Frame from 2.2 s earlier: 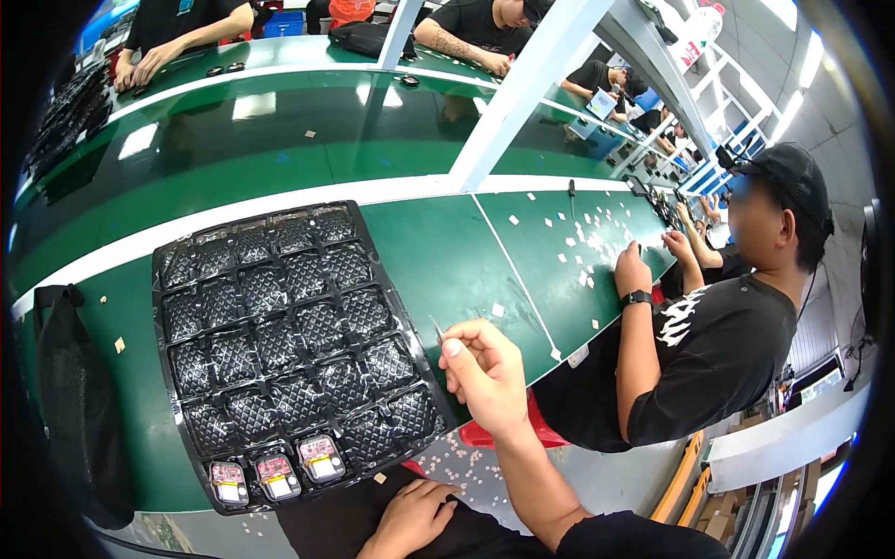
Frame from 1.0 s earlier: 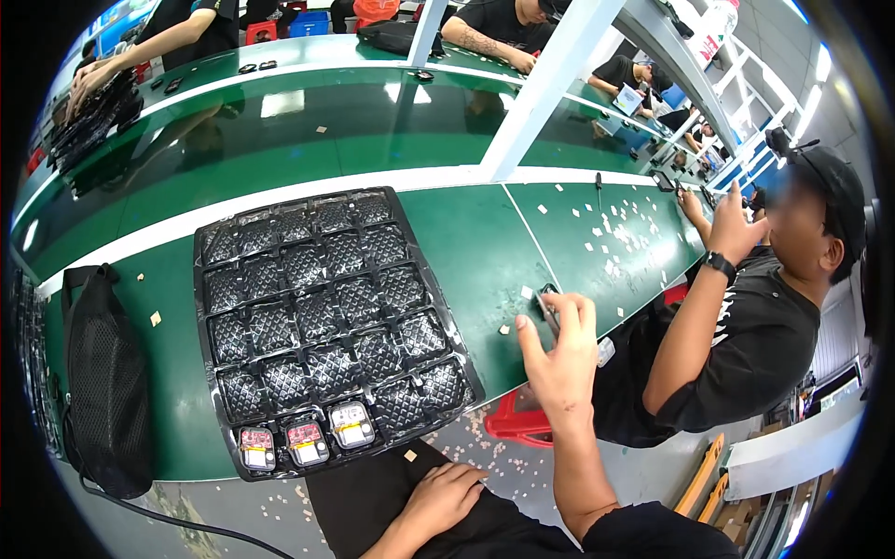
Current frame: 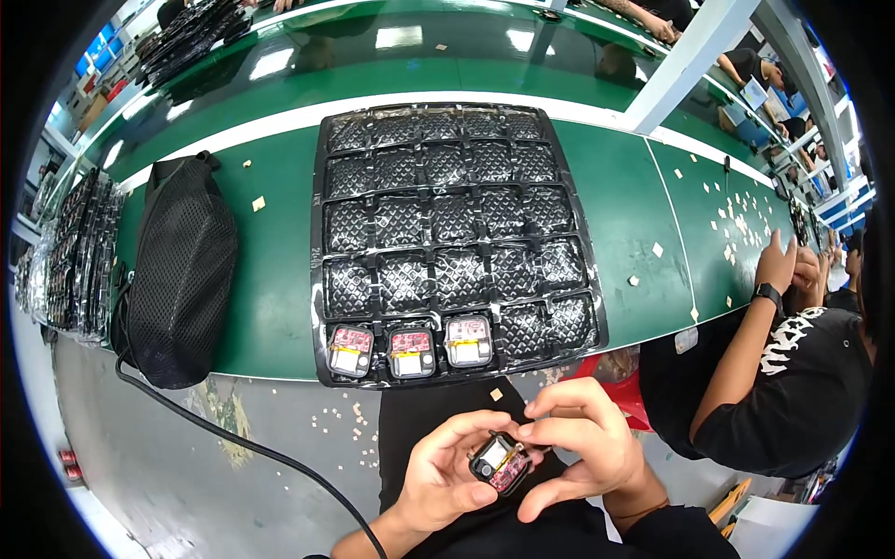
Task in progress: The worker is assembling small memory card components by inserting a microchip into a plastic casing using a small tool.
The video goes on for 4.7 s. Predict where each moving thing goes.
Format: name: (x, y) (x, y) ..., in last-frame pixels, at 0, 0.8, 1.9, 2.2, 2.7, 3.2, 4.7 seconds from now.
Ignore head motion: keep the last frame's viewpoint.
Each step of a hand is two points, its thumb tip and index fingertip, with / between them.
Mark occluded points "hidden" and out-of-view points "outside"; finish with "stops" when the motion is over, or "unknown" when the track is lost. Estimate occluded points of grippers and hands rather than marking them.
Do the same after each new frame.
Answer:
metal tweezers: (538, 446) (506, 424) (508, 416) (509, 415) (509, 414) (511, 417) (651, 286)
black casing with red circuit board: (501, 464) (478, 443) (483, 433) (486, 432) (484, 433) (488, 438) (520, 332)
left hand: (485, 488)/(497, 418) (497, 478)/(459, 413) (501, 464)/(464, 401) (502, 461)/(464, 400) (500, 465)/(465, 405) (513, 471)/(466, 407) (544, 437)/(553, 425)
right hand: (512, 506)/(518, 431) (516, 427)/(516, 417) (513, 418)/(517, 406) (511, 418)/(517, 405) (515, 420)/(517, 404) (529, 422)/(517, 410) (622, 275)/(633, 252)

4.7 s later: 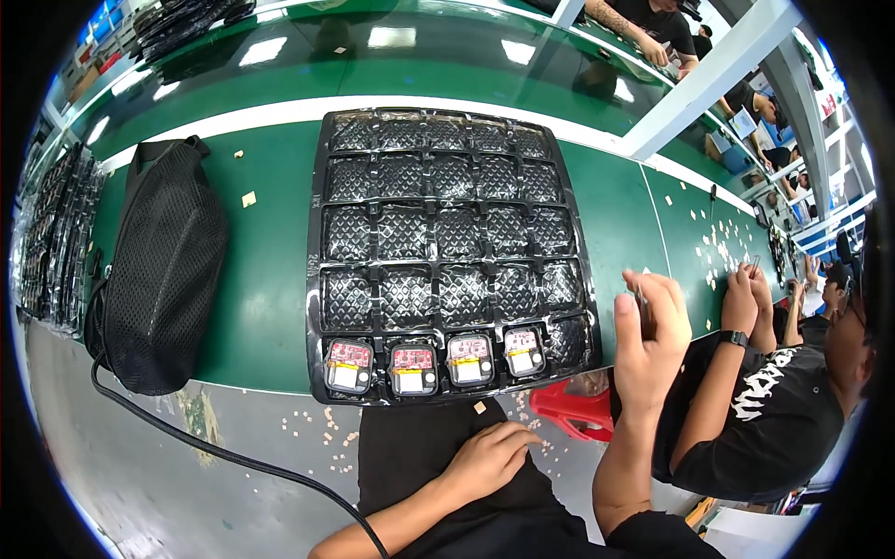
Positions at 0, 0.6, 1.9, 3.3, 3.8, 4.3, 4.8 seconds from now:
metal tweezers: (645, 310) (631, 282) (617, 291) (537, 478) (489, 442) (495, 441) (497, 438)
black casing with red circuit board: hidden hidden hidden (483, 466) (457, 457) (463, 459) (466, 459)
left hand: (526, 450)/(536, 439) (528, 451)/(531, 440) (525, 452)/(531, 440) (474, 502)/(466, 436) (442, 491)/(435, 421) (457, 493)/(440, 422) (464, 491)/(447, 425)
right hand: (618, 298)/(629, 277) (614, 280)/(609, 269) (605, 286)/(607, 275) (481, 520)/(520, 449) (504, 445)/(499, 427) stops

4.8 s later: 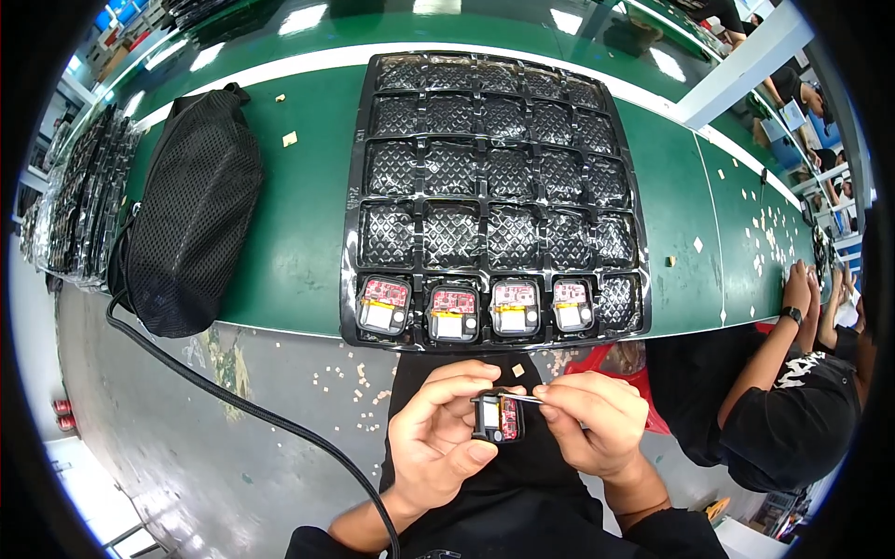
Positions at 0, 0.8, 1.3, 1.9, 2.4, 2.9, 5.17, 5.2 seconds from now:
metal tweezers: (533, 400) (574, 444) (611, 355) (611, 352) (628, 359) (703, 299) (701, 273) (702, 274)
black casing with red circuit board: (498, 418) (533, 439) (613, 315) (611, 309) (618, 318) (620, 305) stops
left hand: (492, 454)/(482, 380) (547, 462)/(524, 440) (545, 439)/(544, 424) (545, 432)/(555, 409) (545, 429)/(554, 407) (561, 429)/(568, 399) unknown
right hand: (536, 404)/(539, 389) (519, 480)/(547, 418) (609, 347)/(619, 320) (603, 360)/(613, 325) (617, 345)/(632, 323) (676, 282)/(685, 269) (676, 262)/(686, 280) (679, 262)/(688, 279)

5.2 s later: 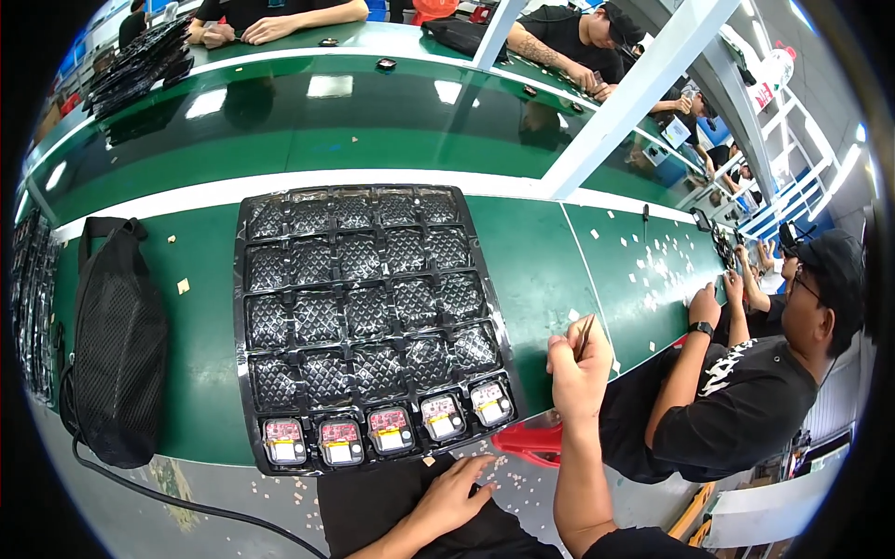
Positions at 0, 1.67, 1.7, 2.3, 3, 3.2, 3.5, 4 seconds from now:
metal tweezers: (583, 340) (545, 357) (544, 358) (602, 371) (515, 504) (498, 491) (468, 497) (432, 502)
black casing with red circuit board: hidden hidden hidden (596, 324) (466, 507) (445, 516) (409, 520) (402, 519)
right hand: (558, 335)/(569, 349) (526, 348)/(524, 322) (526, 349)/(524, 323) (585, 354)/(598, 332) (462, 532)/(483, 487) (448, 539)/(470, 498) (448, 540)/(449, 481) (432, 514)/(421, 488)

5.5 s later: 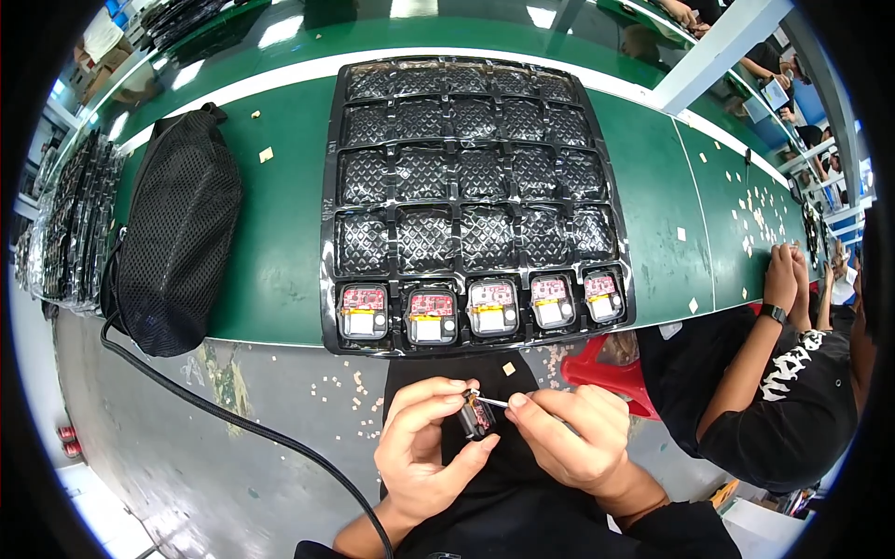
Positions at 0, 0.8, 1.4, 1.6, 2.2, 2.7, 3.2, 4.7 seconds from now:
metal tweezers: (502, 404) (511, 402) (509, 404) (508, 405) (505, 403) (516, 410) (700, 280) (688, 291)
black casing with red circuit board: (477, 416) (483, 416) (483, 420) (482, 420) (482, 417) (480, 430) (359, 273) (360, 240)
left hand: (496, 442)/(459, 398) (493, 450)/(457, 389) (494, 454)/(458, 393) (494, 452)/(455, 392) (495, 448)/(456, 385) (495, 461)/(453, 404) (369, 293)/(343, 258) (469, 367)/(433, 322)
right hand: (529, 417)/(517, 398) (506, 409)/(518, 395) (509, 412)/(519, 398) (507, 410)/(518, 398) (507, 408)/(516, 398) (516, 415)/(526, 398) (694, 264)/(702, 251) (666, 284)/(685, 265)

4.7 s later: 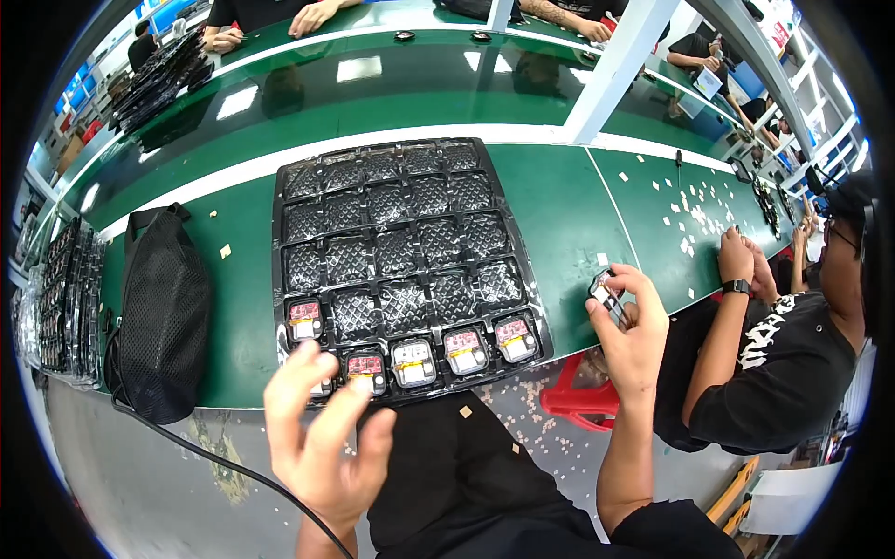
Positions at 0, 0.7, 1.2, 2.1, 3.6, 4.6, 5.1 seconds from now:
metal tweezers: (618, 309) (513, 468) (469, 436) (461, 439) (463, 429) stops
black casing with red circuit board: (606, 289) (450, 453) (414, 456) (413, 461) (412, 452) stops
left hand: (391, 412)/(354, 380) (491, 458)/(462, 445) (458, 489)/(407, 427) (461, 491)/(417, 426) (459, 477)/(419, 410) stops
right hand: (594, 308)/(610, 286) (451, 500)/(469, 452) (463, 448)/(463, 415) (470, 443)/(459, 427) (482, 430)/(466, 421) (475, 439)/(473, 424) (472, 435)/(470, 422)

